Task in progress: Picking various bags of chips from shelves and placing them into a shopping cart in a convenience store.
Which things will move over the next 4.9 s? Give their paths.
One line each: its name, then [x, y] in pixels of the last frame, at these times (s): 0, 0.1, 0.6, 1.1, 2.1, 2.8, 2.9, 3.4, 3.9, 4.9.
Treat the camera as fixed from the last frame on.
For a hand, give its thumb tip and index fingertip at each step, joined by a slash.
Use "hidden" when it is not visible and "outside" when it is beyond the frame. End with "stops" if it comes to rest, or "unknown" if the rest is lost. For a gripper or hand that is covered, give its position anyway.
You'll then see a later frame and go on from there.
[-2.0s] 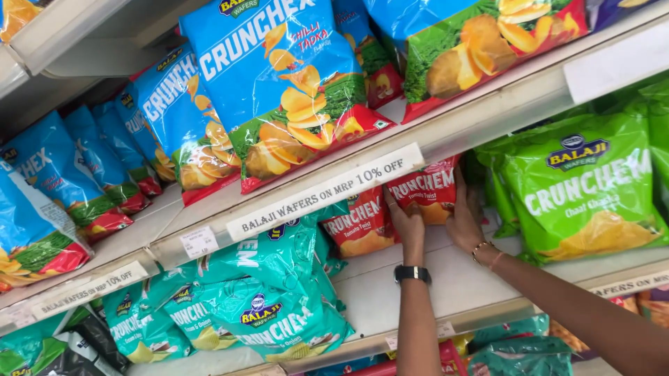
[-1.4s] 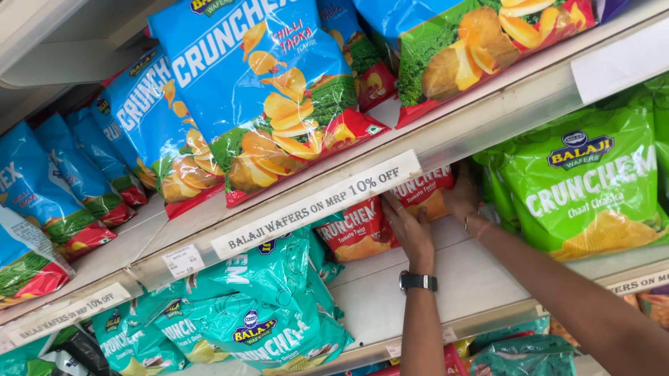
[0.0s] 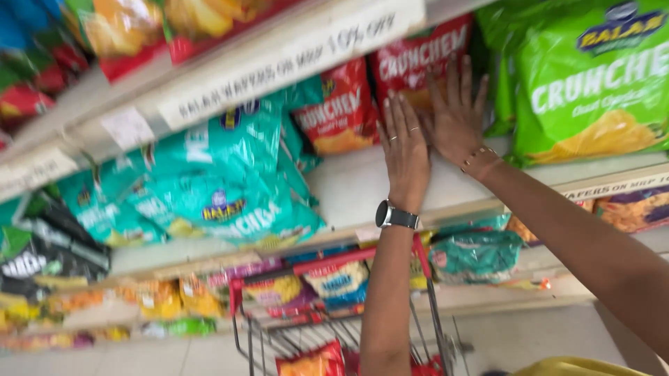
left hand: [412, 141]/[398, 98] [419, 162]/[403, 123] outside/[332, 351] outside outside outside outside outside outside outside
right hand: [419, 114]/[430, 68] [420, 151]/[425, 108] [360, 375]/[338, 341] outside outside outside outside outside outside outside

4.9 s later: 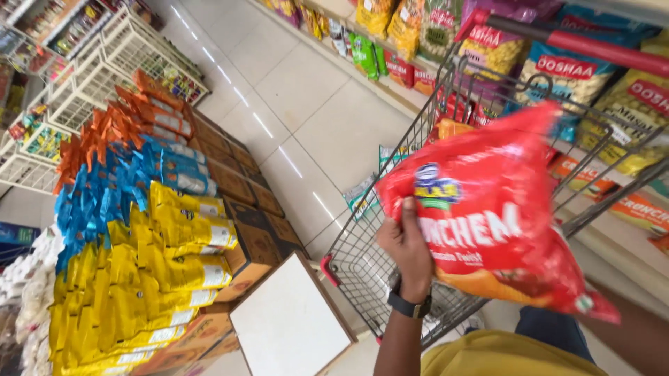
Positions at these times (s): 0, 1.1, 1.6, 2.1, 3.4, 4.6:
red Crunchem chips bag: [486, 214] [434, 195] [548, 170] outside outside outside
left hand: [407, 202]/[416, 205] [403, 205]/[407, 203] [532, 206]/[496, 163] outside outside outside
right hand: [508, 244]/[528, 193] [478, 232]/[483, 184] [575, 222]/[626, 170] outside outside outside

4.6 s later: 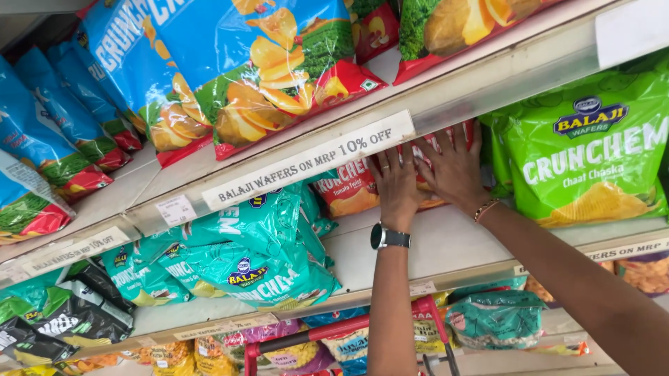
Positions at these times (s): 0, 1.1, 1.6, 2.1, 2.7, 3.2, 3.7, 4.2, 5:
left hand: [437, 198]/[405, 139] outside outside outside outside outside outside outside outside
right hand: [417, 163]/[415, 134] outside outside outside outside outside outside outside outside

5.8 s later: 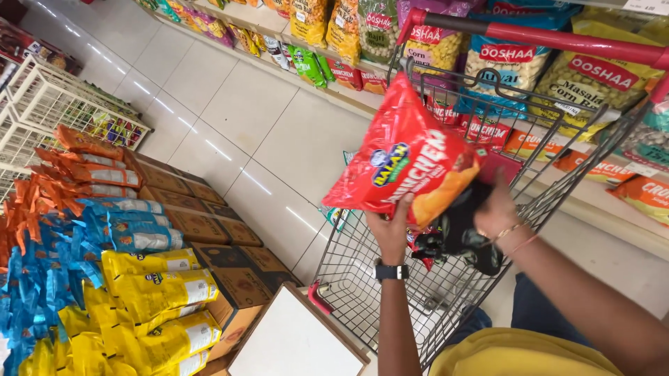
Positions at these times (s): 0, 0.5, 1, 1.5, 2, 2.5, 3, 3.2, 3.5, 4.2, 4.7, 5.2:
red Crunchem chips bag: [406, 162] [435, 161] [637, 78] outside outside outside outside outside outside hidden hidden hidden
black patterned cloth: [460, 230] [466, 228] [466, 228] [466, 228] [466, 228] [466, 228] [466, 228] [466, 228] [466, 228] [466, 228] [470, 221] [482, 242]
left hand: [408, 195]/[383, 184] [416, 182]/[394, 167] [591, 97]/[558, 47] outside outside outside outside outside outside [429, 241]/[399, 212] [439, 249]/[406, 225] [440, 244]/[404, 221]
right hand: [495, 164]/[463, 164] [480, 192]/[485, 149] [649, 153]/outside unknown

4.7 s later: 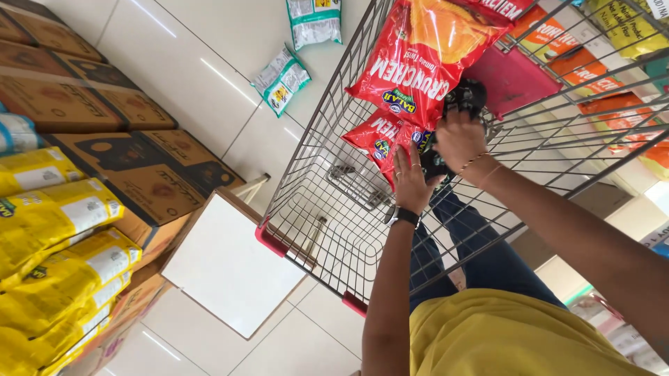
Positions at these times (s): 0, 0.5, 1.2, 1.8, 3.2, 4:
red Crunchem chips bag: [420, 57] [420, 57] [426, 52] [433, 39] [552, 70] [555, 182]
black patterned cloth: [458, 120] [458, 141] [478, 120] [484, 121] [516, 112] [492, 51]
left hand: [445, 177]/[410, 143] [451, 174]/[409, 139] [390, 102]/[385, 99] [399, 75]/[398, 70] [445, 186]/[453, 179] [601, 191]/[624, 194]
right hand: [434, 150]/[445, 131] [458, 137]/[458, 124] [483, 125]/[503, 96] [502, 123]/[520, 99] [484, 241]/[519, 217] outside

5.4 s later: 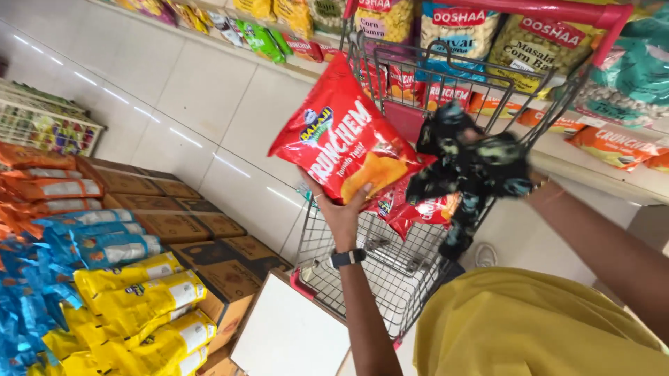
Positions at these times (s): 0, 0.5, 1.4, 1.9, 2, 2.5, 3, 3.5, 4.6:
red Crunchem chips bag: [345, 136] [440, 115] outside outside outside outside outside outside hidden
red Crunchem chips bag: [431, 209] [431, 209] [431, 209] [431, 209] [431, 209] [431, 209] [431, 209] [431, 209] [405, 199]
black patterned cloth: [470, 167] [464, 207] hidden hidden hidden hidden hidden hidden [429, 176]
left hand: [370, 186]/[302, 165] [420, 160]/[371, 123] outside outside outside outside outside [455, 110]/[425, 89] [381, 225]/[378, 226]
right hand: [480, 136]/[463, 137] [474, 164]/[506, 105] outside outside outside outside outside [462, 116]/[453, 86] [445, 205]/[419, 165]

